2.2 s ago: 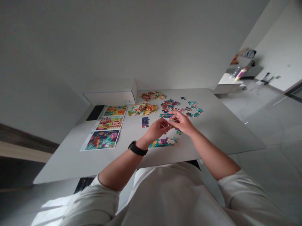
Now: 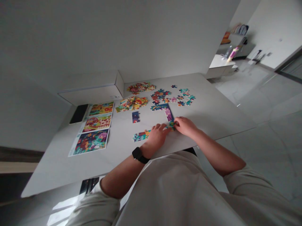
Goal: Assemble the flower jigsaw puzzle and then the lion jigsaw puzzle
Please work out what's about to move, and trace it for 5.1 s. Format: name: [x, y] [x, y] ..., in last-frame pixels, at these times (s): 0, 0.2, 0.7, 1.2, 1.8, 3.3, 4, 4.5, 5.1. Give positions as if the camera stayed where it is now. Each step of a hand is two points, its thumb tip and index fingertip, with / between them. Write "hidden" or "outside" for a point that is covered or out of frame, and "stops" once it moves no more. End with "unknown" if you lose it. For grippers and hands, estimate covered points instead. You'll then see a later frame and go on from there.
left hand: [165, 132]/[170, 130] [165, 132]/[171, 129] [165, 132]/[171, 130] [148, 120]/[150, 115] [136, 118]/[137, 115] [136, 115]/[139, 114] [137, 117]/[139, 114] stops
right hand: [175, 125]/[174, 123] [176, 125]/[174, 124] [176, 128]/[175, 128] [170, 125]/[169, 123] [164, 110]/[162, 110] [167, 106]/[165, 105] [167, 105]/[164, 104] [177, 102]/[175, 101] [178, 103]/[175, 101]

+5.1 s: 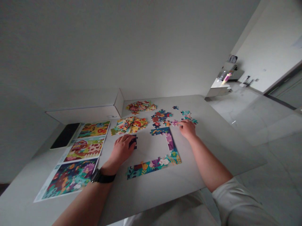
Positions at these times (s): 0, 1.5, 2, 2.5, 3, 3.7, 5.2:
teal leafy corner puzzle piece: hidden hidden hidden [162, 115] [141, 140] [123, 172] [124, 174]
left hand: [134, 143]/[135, 138] [135, 143]/[137, 139] [135, 143]/[137, 138] [134, 141]/[135, 137] [137, 141]/[136, 139] [120, 172]/[120, 170] [134, 143]/[136, 140]
right hand: [181, 126]/[177, 123] [159, 119]/[158, 116] [158, 117]/[158, 114] [159, 116]/[158, 116] [144, 142]/[145, 139] [140, 161]/[136, 162] [145, 152]/[142, 153]

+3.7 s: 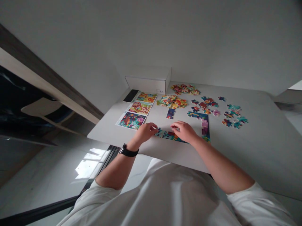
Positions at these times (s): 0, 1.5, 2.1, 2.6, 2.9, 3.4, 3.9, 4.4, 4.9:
teal leafy corner puzzle piece: [158, 132] [158, 133] [158, 133] [159, 134] [166, 139] stops
red flower puzzle piece: hidden hidden [195, 109] [195, 109] [195, 109] [195, 109] [194, 109] [186, 112] [177, 116]
long floral puzzle border strip: [176, 137] [176, 137] [176, 137] [184, 138] [191, 144] stops
L-shaped blue and purple puzzle section: [205, 118] [205, 118] [205, 118] [204, 118] [212, 121] stops
left hand: [157, 130]/[157, 129] [171, 116]/[173, 114] [163, 116]/[166, 111] [162, 135]/[170, 118] [169, 139]/[177, 121] [173, 122]/[174, 118] [166, 115]/[169, 112] [171, 114]/[172, 112] [177, 117]/[174, 116]
right hand: [173, 129]/[170, 129] [179, 125]/[176, 125] [196, 120]/[195, 115] [199, 142]/[194, 123] [207, 146]/[201, 126] [205, 120]/[203, 114] [192, 112]/[194, 110] [185, 111]/[187, 105] [179, 118]/[179, 112]

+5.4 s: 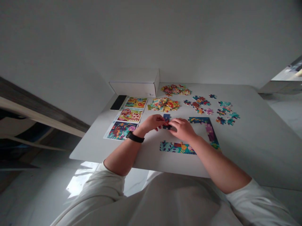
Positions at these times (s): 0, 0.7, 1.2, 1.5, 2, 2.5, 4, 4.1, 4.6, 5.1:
left hand: [165, 123]/[164, 123] [164, 124]/[167, 120] [165, 125]/[166, 121] [164, 125]/[165, 120] [165, 121]/[167, 119] [166, 122]/[169, 122] [159, 118]/[161, 116] stops
right hand: [169, 130]/[167, 125] [168, 132]/[165, 129] [168, 132]/[163, 128] [167, 133]/[163, 129] [202, 110]/[198, 108] [220, 118]/[217, 115] [202, 107]/[202, 103] [198, 108]/[198, 104] [196, 113]/[194, 109] [199, 101]/[200, 98]

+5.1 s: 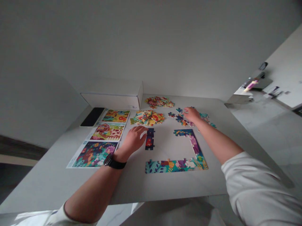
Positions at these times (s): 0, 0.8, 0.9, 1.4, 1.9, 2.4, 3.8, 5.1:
blue and teal edge puzzle piece: [184, 112] [181, 111] [181, 111] [189, 127] [188, 129] [187, 130] [189, 126] [183, 128]
left hand: [145, 134]/[148, 131] [146, 134]/[148, 130] [147, 134]/[149, 131] [149, 136]/[151, 132] [149, 139]/[151, 132] stops

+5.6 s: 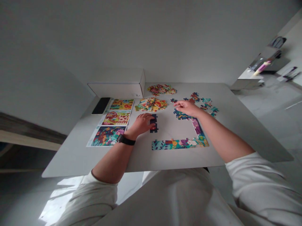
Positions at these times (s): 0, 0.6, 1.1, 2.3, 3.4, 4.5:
blue and teal edge puzzle piece: [177, 111] [169, 112] [176, 107] [175, 117] [173, 117] [173, 117]
left hand: [154, 124]/[155, 119] [154, 124]/[155, 119] [154, 123]/[155, 118] [171, 119]/[175, 119] [156, 119]/[158, 115] [154, 128]/[154, 121]
right hand: [174, 111]/[174, 107] [168, 118]/[164, 113] [175, 112]/[172, 109] [182, 119]/[178, 118] [182, 119]/[178, 118] [182, 107]/[183, 104]

